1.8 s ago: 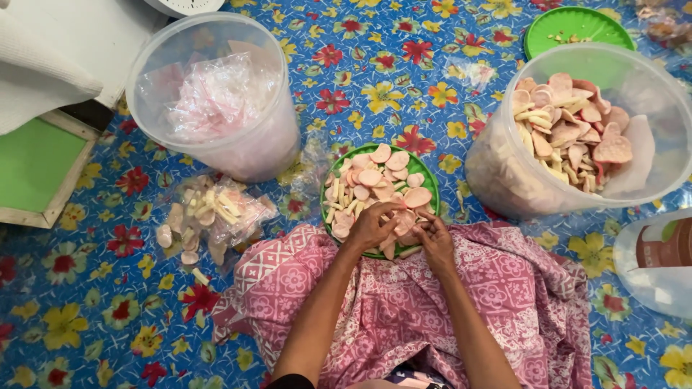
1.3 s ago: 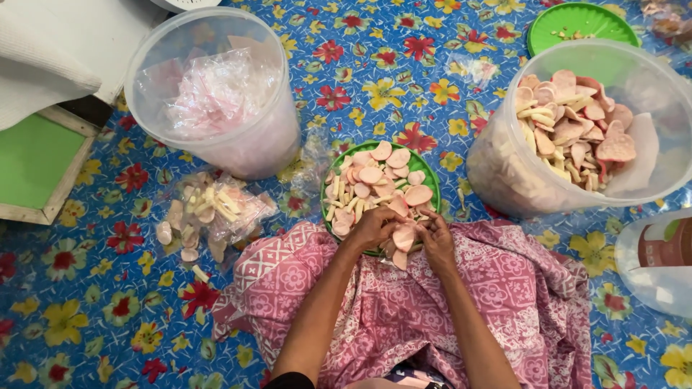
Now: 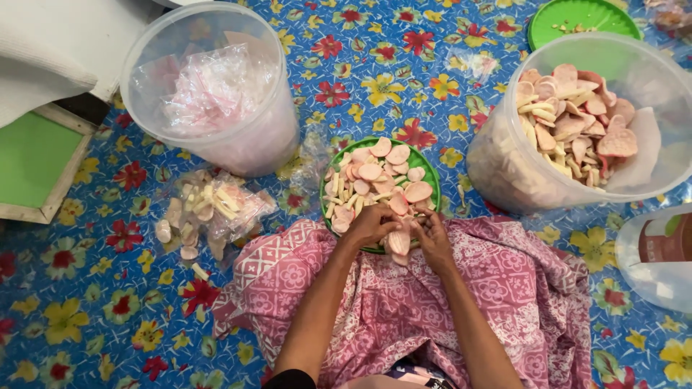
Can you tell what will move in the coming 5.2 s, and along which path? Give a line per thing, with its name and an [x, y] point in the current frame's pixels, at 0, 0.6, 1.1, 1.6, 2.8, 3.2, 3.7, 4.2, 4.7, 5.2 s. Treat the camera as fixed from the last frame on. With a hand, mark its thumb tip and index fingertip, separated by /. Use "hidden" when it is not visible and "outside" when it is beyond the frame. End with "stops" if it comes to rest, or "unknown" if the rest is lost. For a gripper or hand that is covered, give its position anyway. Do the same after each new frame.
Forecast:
small clear plastic bag of crackers: [400, 241] [400, 240] [398, 233] [398, 235] [391, 201] [204, 172] [177, 212] stops
small clear plastic bag of crackers: hidden hidden hidden hidden hidden hidden hidden hidden [312, 156] [355, 174]
left hand: [401, 229]/[401, 223] [401, 231]/[401, 226] [399, 218]/[399, 215] [398, 218]/[398, 209] [376, 198]/[376, 198] [217, 191]/[215, 193] [288, 173]/[282, 168] [322, 178]/[310, 172] [316, 176]/[313, 181] [339, 172]/[338, 169]
right hand: [412, 225]/[415, 208] [408, 226]/[407, 227] [411, 218]/[407, 219] [405, 222]/[403, 220] [430, 213]/[422, 214] [417, 219]/[415, 215] [415, 220]/[414, 216] stops

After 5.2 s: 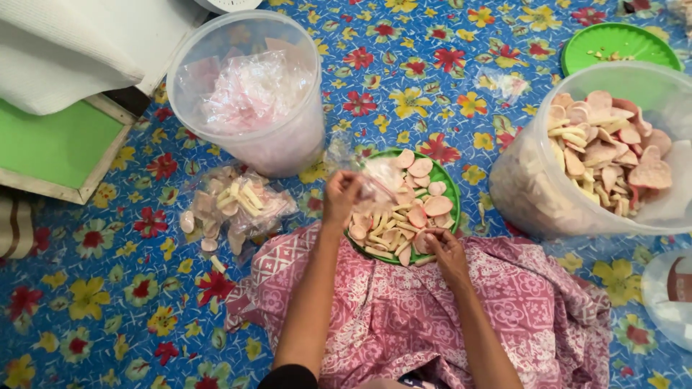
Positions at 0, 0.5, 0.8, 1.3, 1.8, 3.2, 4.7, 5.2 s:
small clear plastic bag of crackers: [377, 182] [419, 224] [414, 221] [379, 180] [390, 198] [412, 217] [415, 230] [419, 226]
left hand: [362, 178]/[361, 176] [426, 234]/[425, 227] [399, 207]/[400, 205] [301, 176]/[298, 173] [386, 198]/[385, 194] [405, 215]/[405, 201] [417, 236]/[415, 235] [418, 231]/[414, 229]
right hand: [429, 235]/[428, 228] [418, 248]/[426, 225] [427, 238]/[428, 231] [390, 199]/[393, 188] [395, 216]/[400, 204] [423, 236]/[425, 235] [415, 242]/[417, 240] [423, 234]/[428, 233]

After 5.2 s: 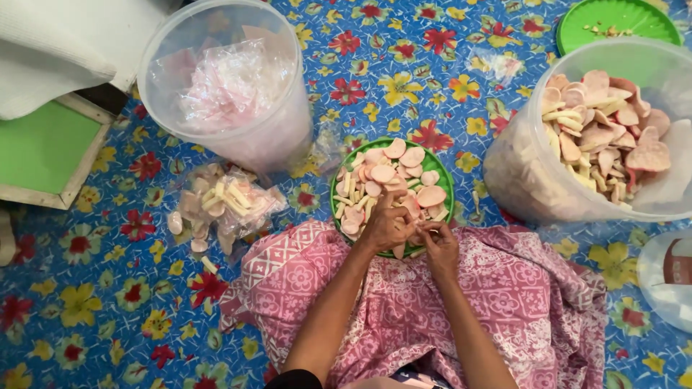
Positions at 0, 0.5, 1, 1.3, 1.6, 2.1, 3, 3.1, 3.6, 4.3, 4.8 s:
small clear plastic bag of crackers: [414, 219] [407, 221] [412, 224] [412, 224] [406, 220] [339, 165] [359, 181] [381, 191] [412, 230] [414, 231] [414, 225]
left hand: [414, 225]/[409, 223] [394, 214]/[400, 204] [408, 238]/[411, 215] [409, 233]/[410, 222] [404, 225]/[403, 217] [343, 175]/[339, 174] [355, 185]/[351, 181] [369, 191]/[366, 186] [400, 230]/[401, 222] [411, 235]/[410, 226] [406, 223]/[408, 210]
right hand: [418, 228]/[423, 227] [417, 232]/[423, 219] [408, 242]/[408, 234] [413, 240]/[411, 231] [414, 237]/[412, 228] [406, 235]/[402, 227] [377, 220]/[380, 203] [402, 220]/[405, 205] [426, 231]/[434, 220] [418, 232]/[423, 223] [421, 230]/[429, 216]

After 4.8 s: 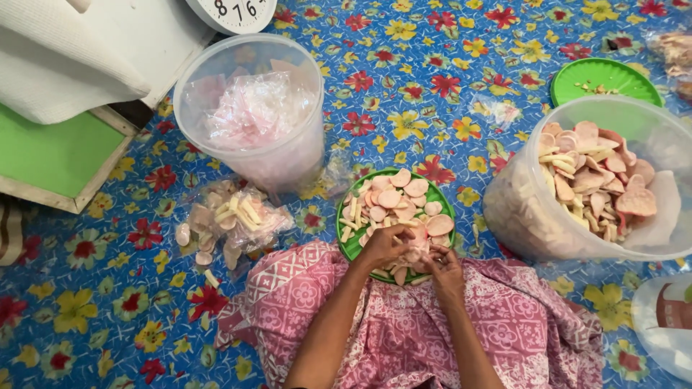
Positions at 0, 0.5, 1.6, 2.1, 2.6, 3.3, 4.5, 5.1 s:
small clear plastic bag of crackers: [418, 251] [422, 249] [421, 252] [374, 195] [368, 197] [421, 248] [416, 253] [419, 255]
left hand: [411, 248]/[414, 236] [416, 262]/[424, 232] [412, 254]/[417, 240] [366, 200]/[361, 189] [361, 200]/[356, 190] [399, 244]/[403, 232] [415, 264]/[419, 234] [419, 247]/[420, 240]
right hand: [424, 256]/[433, 243] [427, 255]/[439, 241] [422, 263]/[438, 234] [405, 251]/[405, 242] [382, 241]/[387, 227] [438, 257]/[442, 251] [425, 254]/[428, 247] [424, 258]/[427, 250]

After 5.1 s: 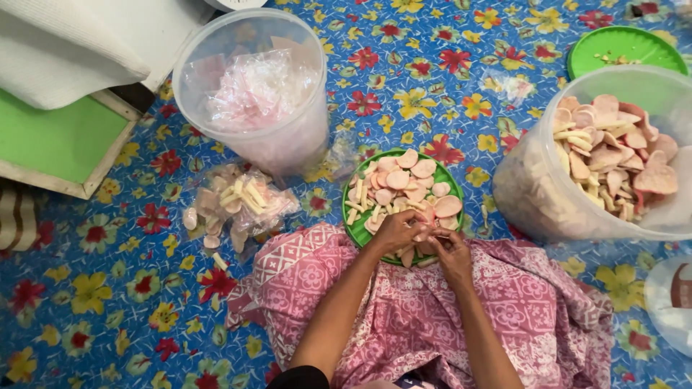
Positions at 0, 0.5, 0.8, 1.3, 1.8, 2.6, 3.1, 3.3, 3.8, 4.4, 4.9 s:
small clear plastic bag of crackers: [426, 236] [425, 243] [423, 237] [425, 233] [424, 244] [420, 250] [426, 233] [429, 230] [431, 230] [426, 254] [421, 252]
left hand: [426, 227]/[426, 221] [427, 232]/[429, 227] [429, 227]/[429, 220] [428, 221]/[431, 205] [430, 243]/[434, 223] [429, 239]/[429, 229] [422, 223]/[418, 219] [423, 225]/[422, 221] [425, 228]/[424, 221] [424, 237]/[424, 233] [424, 236]/[425, 228]
right hand: [430, 238]/[434, 231] [416, 250]/[427, 234] [431, 240]/[440, 225] [436, 236]/[440, 229] [440, 234]/[442, 227] [442, 236]/[449, 227] [430, 240]/[444, 225] [431, 237]/[443, 222] [436, 236]/[440, 228] [437, 236]/[436, 230] [436, 237]/[436, 233]

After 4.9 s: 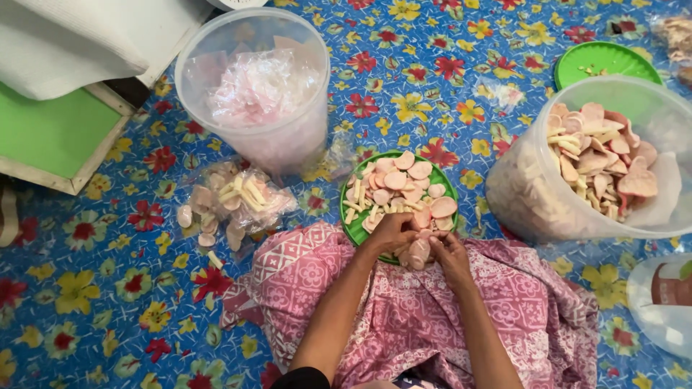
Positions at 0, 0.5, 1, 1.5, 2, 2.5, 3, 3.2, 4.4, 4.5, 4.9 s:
small clear plastic bag of crackers: [418, 252] [417, 250] [423, 248] [425, 245] [389, 184] [200, 232] stops
small empty clear plastic bag: hidden hidden hidden hidden hidden hidden [346, 155] [345, 155] [415, 195] [428, 216] [436, 226]
left hand: [420, 237]/[421, 229] [421, 237]/[419, 235] [426, 235]/[417, 235] [428, 230]/[419, 229] [381, 186]/[380, 179] [289, 177]/[288, 175] [338, 153]/[335, 151] [342, 168]/[341, 165] [410, 214]/[406, 216] [420, 235]/[414, 231] [379, 190]/[376, 186]
right hand: [432, 238]/[432, 234] [424, 239]/[423, 236] [432, 234]/[432, 238] [443, 233]/[441, 240] [435, 236]/[435, 236] [435, 237]/[434, 232] [434, 237]/[434, 233] [433, 238]/[434, 235] [436, 236]/[433, 230] [438, 235]/[437, 232] [447, 234]/[446, 232]

